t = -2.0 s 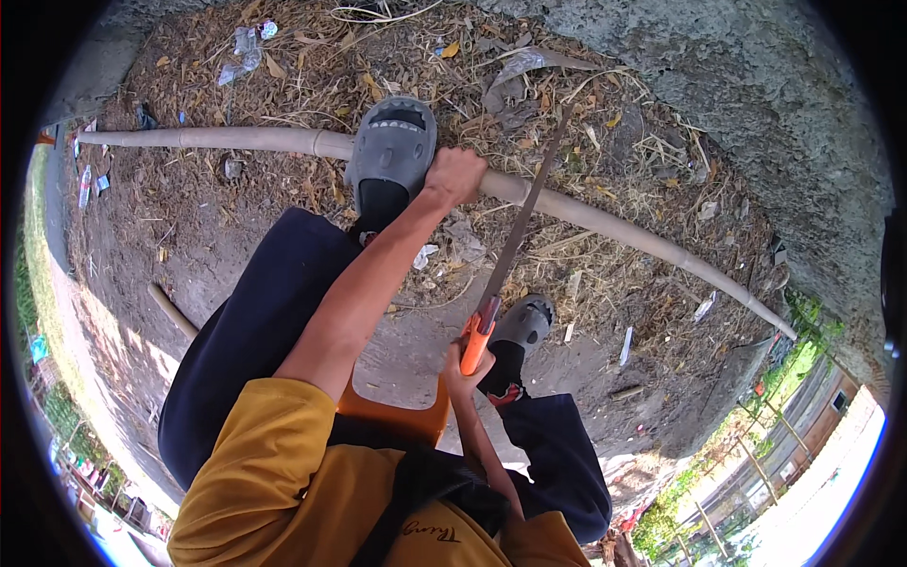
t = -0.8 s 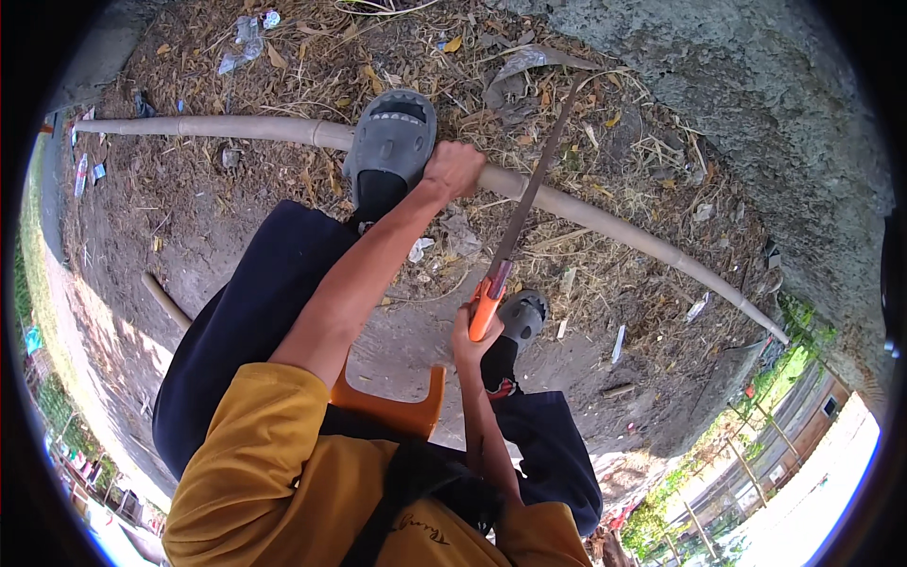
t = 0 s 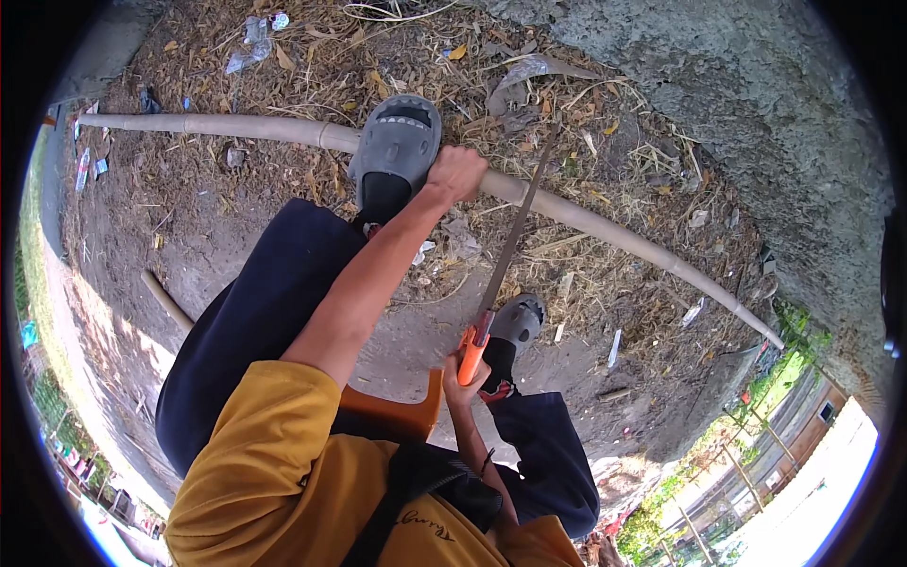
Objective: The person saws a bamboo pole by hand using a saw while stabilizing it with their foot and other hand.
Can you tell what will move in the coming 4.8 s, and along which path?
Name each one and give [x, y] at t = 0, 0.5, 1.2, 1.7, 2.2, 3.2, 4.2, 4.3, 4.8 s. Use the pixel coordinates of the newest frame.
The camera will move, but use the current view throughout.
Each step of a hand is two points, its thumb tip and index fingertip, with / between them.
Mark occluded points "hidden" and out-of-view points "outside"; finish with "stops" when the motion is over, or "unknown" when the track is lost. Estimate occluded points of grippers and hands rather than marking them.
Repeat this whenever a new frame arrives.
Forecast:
hand saw with orange handle: [506, 258] [505, 259] [505, 259] [499, 269] [513, 254] [498, 261] [485, 280] [490, 269] [510, 232]
long bamboo pole: [488, 181] [490, 182] [491, 181] [494, 176] [469, 156] [469, 156] [481, 179] stops
left hand: [467, 181]/[475, 169] [470, 182]/[476, 173] [470, 182]/[474, 173] [483, 160]/[491, 140] [452, 132]/[456, 103] [426, 188]/[435, 152] [460, 180]/[479, 154] [458, 179]/[471, 163] [462, 180]/[469, 169]
right hand: [456, 348]/[458, 360] [452, 347]/[456, 360] [449, 346]/[454, 357] [458, 325]/[466, 314] [470, 305]/[478, 295] [453, 316]/[456, 325] [443, 335]/[446, 346] [448, 327]/[449, 339] [457, 300]/[460, 312]

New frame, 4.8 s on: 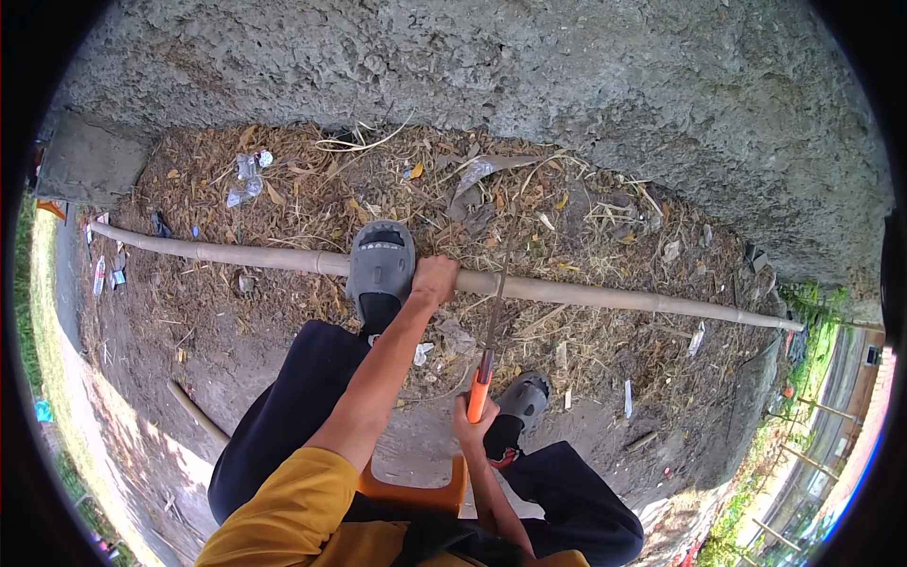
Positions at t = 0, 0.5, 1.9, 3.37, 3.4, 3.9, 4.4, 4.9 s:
hand saw with orange handle: [495, 320] [502, 306] [503, 317] [494, 323] [496, 312] [489, 321] [483, 368] [496, 318]
right hand: [459, 390]/[464, 400] [463, 394]/[467, 397] [461, 401]/[466, 411] [460, 408]/[464, 420] [463, 393]/[467, 405] [459, 398]/[464, 407] [453, 429]/[458, 438] [462, 405]/[465, 413]

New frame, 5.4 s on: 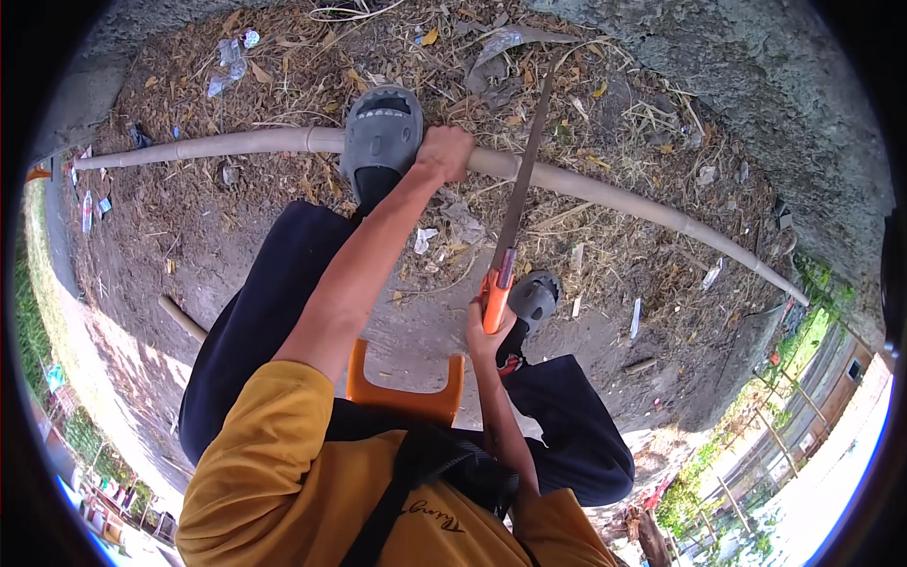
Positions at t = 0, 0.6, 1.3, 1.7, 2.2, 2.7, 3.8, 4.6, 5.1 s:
hand saw with orange handle: [516, 207] [511, 248] [507, 233] [504, 235] [517, 216] [527, 193] [530, 185] [504, 229] [506, 250]
right hand: [471, 302]/[475, 309] [468, 336]/[472, 343] [472, 317]/[474, 311] [466, 325]/[470, 335] [474, 302]/[479, 314] [480, 291]/[485, 305] [474, 279]/[480, 292] [467, 321]/[471, 323] [460, 341]/[467, 355]

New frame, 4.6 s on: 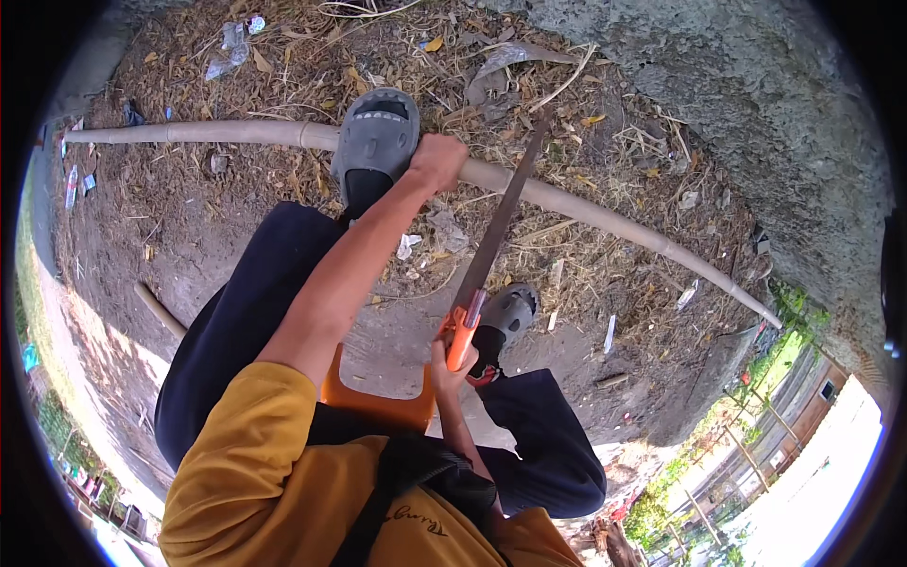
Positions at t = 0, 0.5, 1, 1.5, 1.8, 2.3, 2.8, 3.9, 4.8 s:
hand saw with orange handle: [493, 241] [493, 261] [508, 222] [523, 202] [530, 191] [495, 227] [497, 256] [453, 365] [425, 349]
long bamboo pole: [468, 170] [479, 170] [473, 168] [474, 168] [473, 168] [455, 170] [466, 163] [424, 267] [424, 267]
left hand: [453, 171]/[459, 162] [449, 172]/[455, 162] [453, 173]/[457, 159] [455, 166]/[462, 158] [458, 167]/[465, 154] [446, 167]/[452, 154] [448, 171]/[455, 155] [275, 323]/[299, 263] [281, 304]/[292, 260]
right hand: [449, 328]/[453, 331] [441, 348]/[447, 362] [457, 309]/[462, 321] [466, 303]/[469, 312] [473, 284]/[479, 297] [458, 314]/[460, 315] [455, 358]/[459, 368] [438, 395]/[451, 387] [466, 407]/[479, 397]

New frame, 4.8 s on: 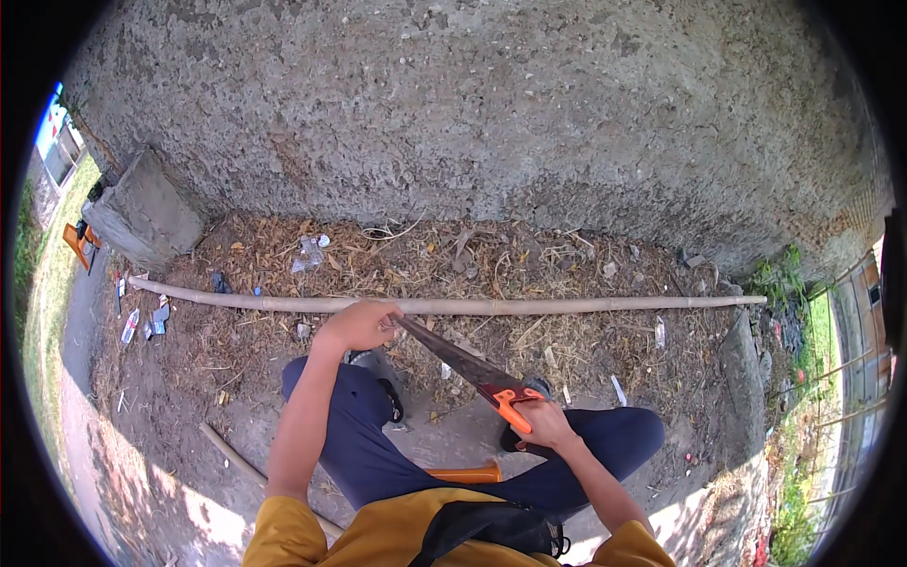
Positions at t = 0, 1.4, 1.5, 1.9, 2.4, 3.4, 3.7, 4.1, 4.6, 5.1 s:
hand saw with orange handle: [471, 370] [449, 406] stops
left hand: [394, 332]/[398, 316] [442, 340]/[447, 316] [434, 324]/[434, 307] [442, 332]/[441, 314] [444, 345]/[446, 319] [446, 344]/[447, 320] [430, 354]/[430, 328] [446, 346]/[447, 319] [420, 357]/[424, 329] [435, 343]/[437, 319]
right hand: [513, 420]/[518, 410] [490, 401]/[487, 382] [507, 401]/[503, 380] [638, 349]/[639, 320] [654, 319]/[653, 296] [713, 335]/[716, 316] [719, 286]/[719, 267] [719, 329]/[720, 312] [711, 295]/[710, 279] [743, 316]/[743, 298]

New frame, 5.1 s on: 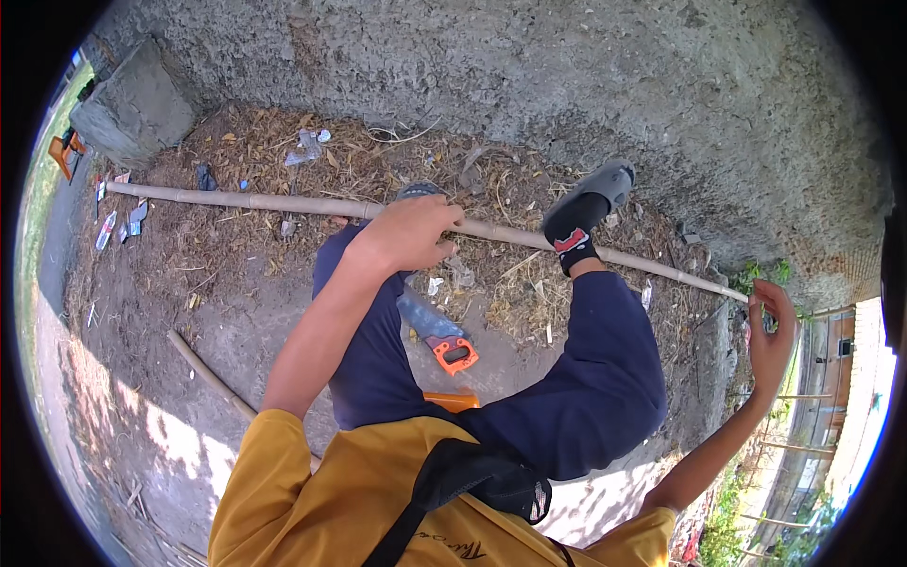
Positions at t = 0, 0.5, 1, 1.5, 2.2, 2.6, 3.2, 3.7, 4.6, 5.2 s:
long bamboo pole: [466, 225] [466, 225] [466, 225] [466, 225] [448, 231] [450, 239] [451, 232] [455, 238] [471, 231] [463, 222]
left hand: [452, 248]/[458, 222] [454, 245]/[460, 220] [441, 242]/[450, 219] [390, 246]/[408, 220] [421, 244]/[434, 212] [433, 241]/[442, 220] [431, 238]/[437, 235] [438, 241]/[445, 227] [451, 236]/[454, 222] [447, 228]/[447, 219]
right hand: [760, 299]/[763, 283] [719, 294]/[721, 279] [704, 305]/[708, 288] [609, 264]/[609, 249] [531, 263]/[529, 237] [529, 261]/[527, 241] [529, 255]/[526, 237] [530, 256]/[525, 248] [534, 254]/[532, 237] [594, 315]/[599, 293]

